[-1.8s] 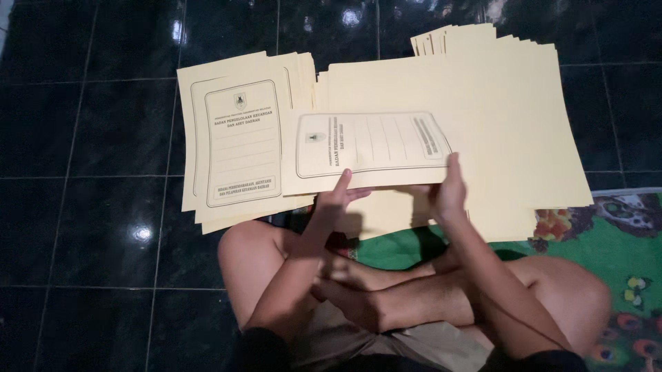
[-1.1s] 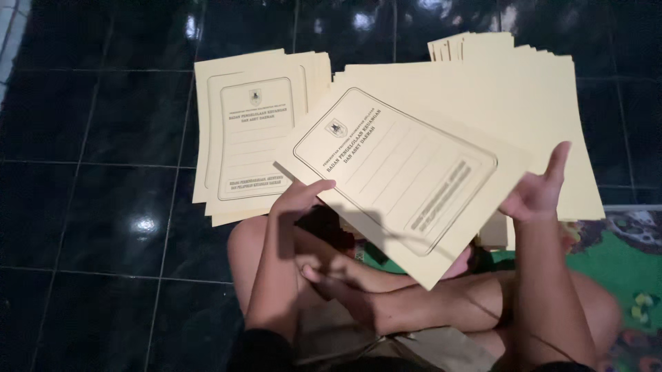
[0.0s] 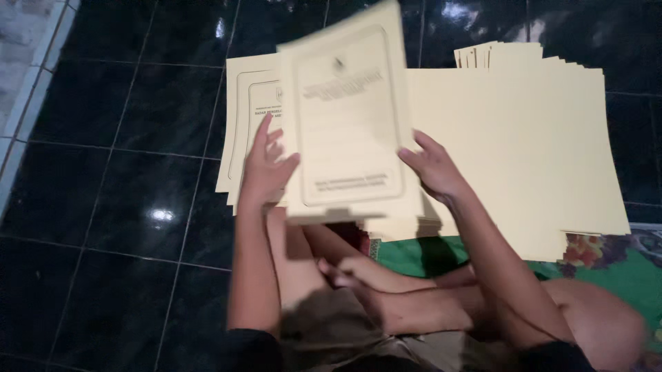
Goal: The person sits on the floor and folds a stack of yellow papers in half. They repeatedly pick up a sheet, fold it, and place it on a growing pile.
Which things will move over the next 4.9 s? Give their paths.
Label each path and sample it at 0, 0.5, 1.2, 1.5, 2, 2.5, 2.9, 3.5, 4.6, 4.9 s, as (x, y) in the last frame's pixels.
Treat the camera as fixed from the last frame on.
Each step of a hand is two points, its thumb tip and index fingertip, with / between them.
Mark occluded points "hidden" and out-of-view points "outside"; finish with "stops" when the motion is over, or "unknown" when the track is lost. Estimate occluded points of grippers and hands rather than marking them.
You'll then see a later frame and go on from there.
yellow printed paper folder: (346, 119) (293, 134) stops
yellow printed paper folder: (491, 150) (491, 150) (491, 150) (487, 132) (407, 118) (412, 113) (411, 120) (401, 105) (449, 103) (440, 105)
left hand: (297, 158)/(267, 120) (283, 174)/(276, 158) (379, 182)/(375, 165) (400, 210)/(393, 176) (362, 177)/(359, 169) (368, 175)/(373, 174) (415, 200)/(416, 201) (387, 174)/(396, 192) (385, 185)/(365, 145) (380, 176)/(374, 147)
right hand: (398, 151)/(412, 133) (341, 180)/(345, 161) (430, 222)/(432, 206) (458, 174)/(452, 194) (428, 200)/(430, 171) (439, 188)/(438, 189) (433, 185)/(428, 202) (491, 168)/(463, 176) (455, 186)/(446, 194) (453, 183)/(456, 192)

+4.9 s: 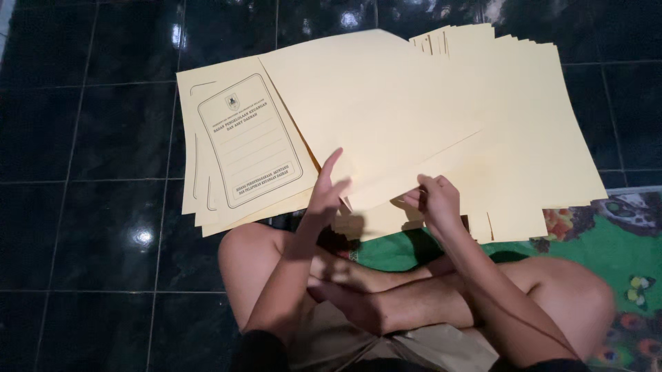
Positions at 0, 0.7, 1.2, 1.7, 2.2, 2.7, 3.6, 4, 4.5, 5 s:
yellow printed paper folder: (372, 112) (375, 115) (378, 118) (399, 102) (445, 123) (432, 121) (404, 125) (418, 124) (382, 127) (370, 128)
left hand: (345, 177)/(335, 147) (359, 205)/(354, 187) (350, 209)/(345, 187) (330, 176)/(328, 164) (367, 193)/(374, 181) (341, 170)/(333, 151) (358, 202)/(367, 197) (364, 191)/(301, 155) (342, 190)/(329, 151) (310, 169)/(323, 156)
right hand: (420, 174)/(424, 183) (453, 161)/(447, 176) (497, 144)/(484, 154) (497, 140)/(501, 136) (391, 198)/(399, 203) (419, 191)/(411, 193) (469, 167)/(464, 172) (464, 169)/(473, 161) (379, 202)/(381, 190) (411, 168)/(414, 180)

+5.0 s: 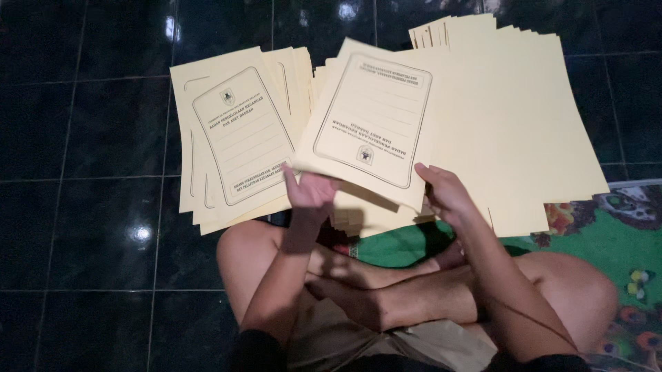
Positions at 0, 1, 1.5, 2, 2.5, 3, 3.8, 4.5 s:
yellow printed paper folder: (370, 122) (413, 115) (374, 125) (385, 147) (304, 171) (270, 177) (243, 129) (243, 129)
yellow printed paper folder: (471, 126) (471, 126) (471, 126) (471, 126) (471, 126) (471, 126) (471, 126) (403, 130)
left hand: (310, 164)/(322, 151) (333, 183)/(341, 162) (351, 171)/(348, 165) (317, 168)/(308, 155) (264, 170)/(237, 149) (267, 156)/(232, 128) (330, 174)/(318, 156) (345, 187)/(366, 191)
right hand: (412, 162)/(415, 175) (485, 142)/(469, 156) (469, 155)/(462, 157) (474, 146)/(452, 139) (430, 154)/(400, 151) (377, 188)/(383, 163) (394, 221)/(390, 190) (361, 209)/(356, 196)

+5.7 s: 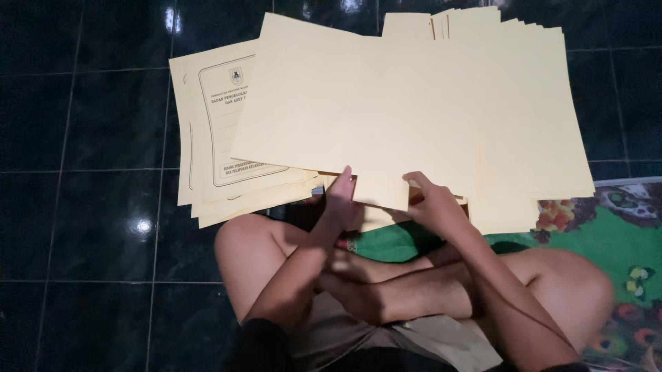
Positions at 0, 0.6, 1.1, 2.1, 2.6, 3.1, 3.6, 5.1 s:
yellow printed paper folder: (362, 109) (345, 108) (370, 104) (371, 118) (375, 112) (372, 109) (395, 118) (358, 161)
left hand: (353, 166)/(372, 163) (377, 178)/(384, 187) (354, 176)/(351, 184) (352, 168)/(361, 185) (360, 203)/(359, 196) (352, 197)/(359, 182) (351, 180)/(347, 175) (326, 151)/(319, 150)
right hand: (407, 206)/(404, 182) (407, 173)/(426, 173) (493, 131)/(472, 129) (428, 148)/(425, 170) (471, 138)/(460, 154) (453, 167)/(469, 178) (490, 165)/(473, 156) (405, 220)/(399, 194)

